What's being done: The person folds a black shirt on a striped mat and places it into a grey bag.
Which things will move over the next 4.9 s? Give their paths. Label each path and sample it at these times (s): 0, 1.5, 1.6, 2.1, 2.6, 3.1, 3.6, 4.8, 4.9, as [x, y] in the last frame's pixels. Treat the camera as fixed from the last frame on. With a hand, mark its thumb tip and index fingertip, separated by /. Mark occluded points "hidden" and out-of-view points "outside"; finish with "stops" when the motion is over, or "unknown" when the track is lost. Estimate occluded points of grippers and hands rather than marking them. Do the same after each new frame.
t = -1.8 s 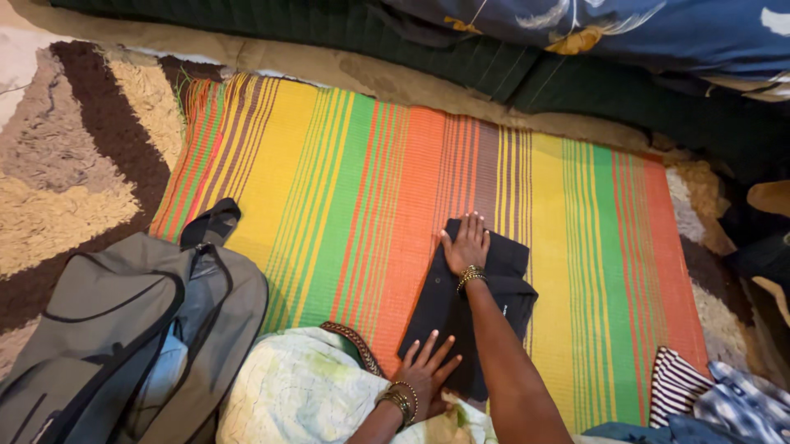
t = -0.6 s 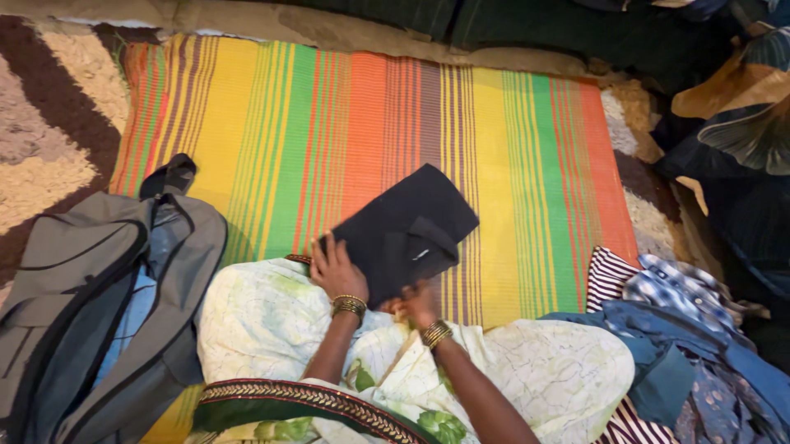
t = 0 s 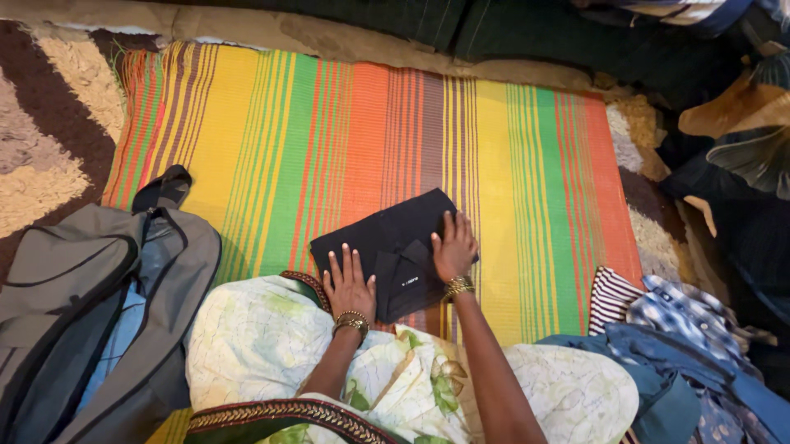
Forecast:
black collared shirt: [389, 253] [400, 272] [401, 273] [403, 274] [409, 270] [409, 273] [410, 276] [410, 236] [409, 237]
left hand: [372, 276]/[353, 250] [376, 278]/[365, 246] [376, 279]/[365, 247] [375, 279]/[365, 251] [354, 290]/[330, 263] [356, 302]/[329, 269] [355, 306]/[328, 274] [370, 249]/[360, 222] [400, 268]/[397, 240]
right hand: [433, 234]/[448, 212] [381, 227]/[389, 209] [383, 226]/[390, 208] [463, 263]/[480, 245] [469, 271]/[487, 272] [470, 275]/[486, 279] [475, 278]/[480, 281] [455, 263]/[476, 241] [426, 267]/[440, 241]

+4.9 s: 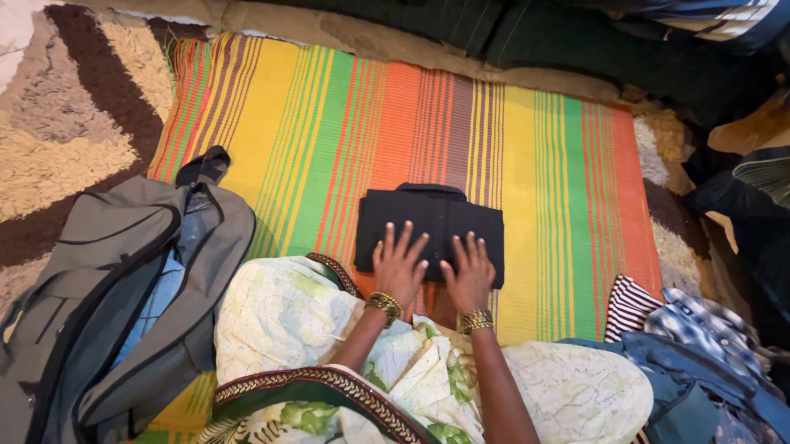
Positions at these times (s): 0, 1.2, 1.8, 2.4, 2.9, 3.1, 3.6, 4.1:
black collared shirt: [431, 234] [432, 238] [429, 240] [436, 235] [431, 243] [432, 238] [424, 200] [451, 211]
left hand: [421, 264]/[419, 236] [392, 272]/[378, 244] [416, 339]/[413, 338] [419, 359]/[415, 361] [410, 337]/[407, 337] [404, 312]/[404, 319] [397, 295]/[406, 302] [396, 290]/[404, 295]
right hand: [445, 265]/[460, 241] [459, 264]/[472, 246] [435, 274]/[442, 245] [416, 279]/[413, 249] [386, 274]/[380, 250] [384, 264]/[381, 240] [427, 176]/[434, 161] [505, 230]/[498, 224]

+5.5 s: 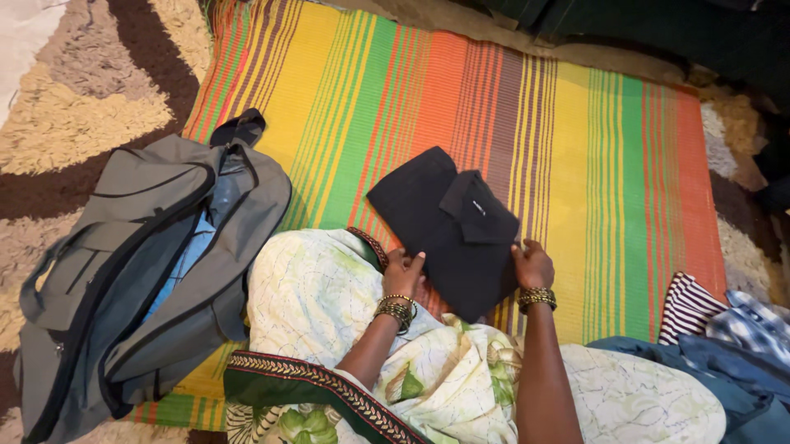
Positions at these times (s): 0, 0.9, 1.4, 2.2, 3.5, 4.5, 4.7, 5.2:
black collared shirt: [447, 231] [437, 236] [435, 240] [436, 239] [419, 220] [293, 189] [210, 255] [194, 269]
grey zippered bag: [154, 269] [154, 269] [154, 269] [154, 269] [154, 269] [138, 281] [112, 283] [119, 291]
left hand: [421, 256]/[405, 252] [427, 276]/[395, 259] [423, 282]/[385, 253] [419, 282]/[387, 250] [449, 307]/[426, 266] [70, 208]/[45, 210] outside outside
right hand: [511, 246]/[524, 244] [481, 231]/[488, 232] [478, 243]/[493, 227] [481, 241]/[480, 240] [411, 261]/[440, 229] [309, 179]/[313, 118] [216, 244]/[200, 187] [174, 223]/[174, 179]

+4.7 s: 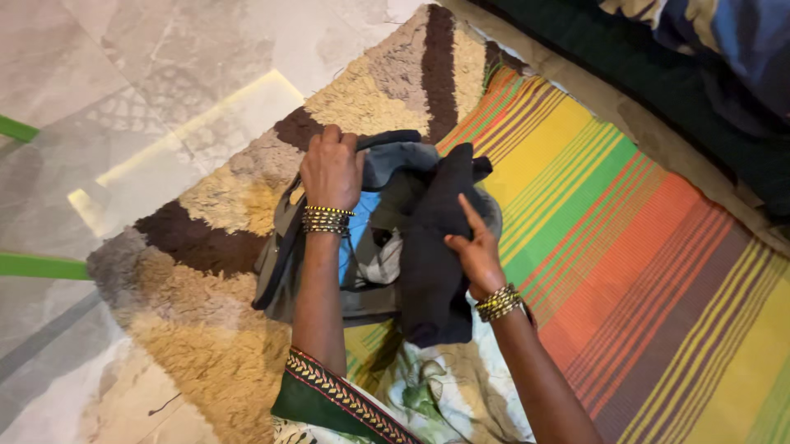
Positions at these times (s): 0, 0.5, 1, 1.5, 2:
black collared shirt: [436, 247] [401, 248] [380, 219] [378, 227] [382, 225]
left hand: [364, 153]/[353, 147] [364, 153]/[352, 149] [352, 147]/[339, 142] [341, 139]/[334, 131] [356, 225]/[369, 209]
right hand: [447, 242]/[459, 198] [414, 211]/[428, 182] [337, 235]/[373, 197] [385, 259]/[389, 251] [402, 222]/[417, 218]

